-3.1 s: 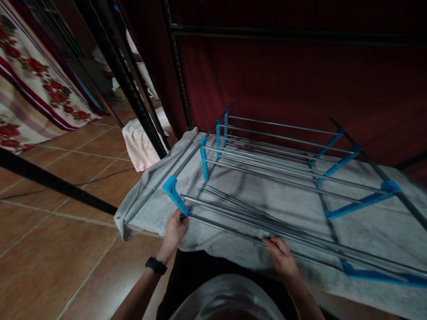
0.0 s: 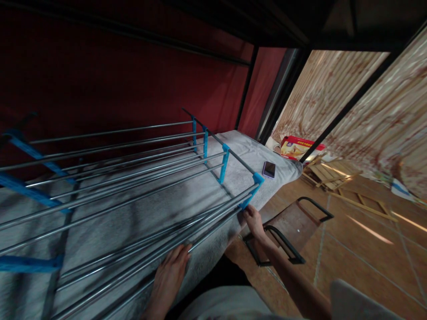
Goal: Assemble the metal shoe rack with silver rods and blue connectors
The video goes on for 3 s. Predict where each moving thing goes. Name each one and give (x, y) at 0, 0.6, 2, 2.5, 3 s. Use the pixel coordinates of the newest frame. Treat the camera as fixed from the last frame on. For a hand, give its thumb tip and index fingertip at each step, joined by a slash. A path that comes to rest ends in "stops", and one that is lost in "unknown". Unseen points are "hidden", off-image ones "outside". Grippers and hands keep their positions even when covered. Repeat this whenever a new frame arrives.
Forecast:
metal shoe rack with silver rods and blue connectors: (150, 185) (151, 186) (149, 187) (151, 193) (160, 200)
left hand: (187, 255)/(192, 245) (187, 255)/(192, 246) (185, 257)/(189, 249) (186, 260)/(189, 247) outside
right hand: (246, 214)/(241, 210) (246, 214)/(241, 210) (244, 216)/(242, 215) (241, 218)/(241, 214) (239, 220)/(241, 216)

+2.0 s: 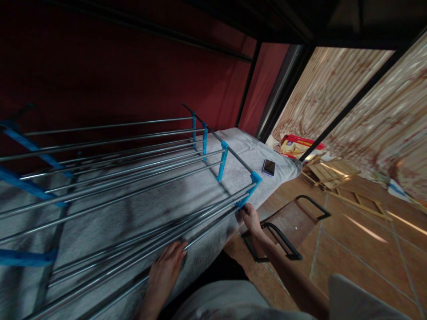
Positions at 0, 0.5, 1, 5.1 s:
metal shoe rack with silver rods and blue connectors: (148, 182) (149, 189) (159, 195) (166, 192)
left hand: (183, 251)/(188, 244) (184, 255)/(188, 242) outside outside

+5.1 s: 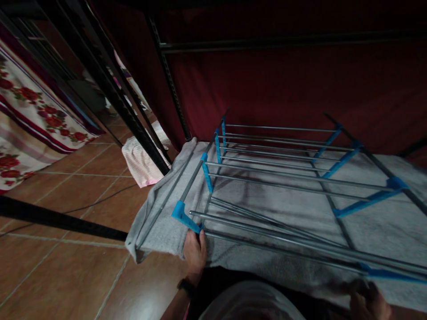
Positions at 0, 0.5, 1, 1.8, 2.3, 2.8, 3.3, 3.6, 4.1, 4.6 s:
left hand: (202, 233)/(201, 230) (192, 223)/(182, 210) (192, 215)/(188, 205) (190, 214)/(186, 212) (190, 214)/(185, 212) (191, 214)/(188, 212) (191, 213)/(189, 214) (195, 217)/(187, 206) (189, 166)/(191, 166) (208, 156)/(209, 157)

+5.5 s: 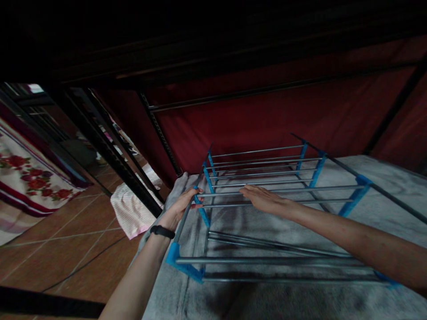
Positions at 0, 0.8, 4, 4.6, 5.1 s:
metal shoe rack with silver rods and blue connectors: (269, 201) (269, 201) (261, 197) (266, 202) (265, 202)
left hand: (201, 190)/(202, 191) (200, 189)/(202, 191) (207, 206)/(205, 210) (203, 230)/(198, 224) (208, 241)/(206, 236)

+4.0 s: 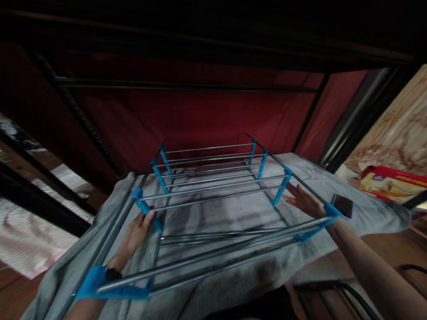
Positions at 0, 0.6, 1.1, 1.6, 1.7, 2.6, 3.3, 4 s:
metal shoe rack with silver rods and blue connectors: (217, 194) (221, 197) (220, 198) (222, 199) (223, 200) stops
left hand: (155, 212)/(154, 216) (149, 241)/(145, 234) (156, 252)/(155, 247) (143, 279)/(146, 279) (142, 288)/(144, 285) (149, 288)/(150, 282) (148, 293)/(149, 286) (148, 295)/(149, 286)

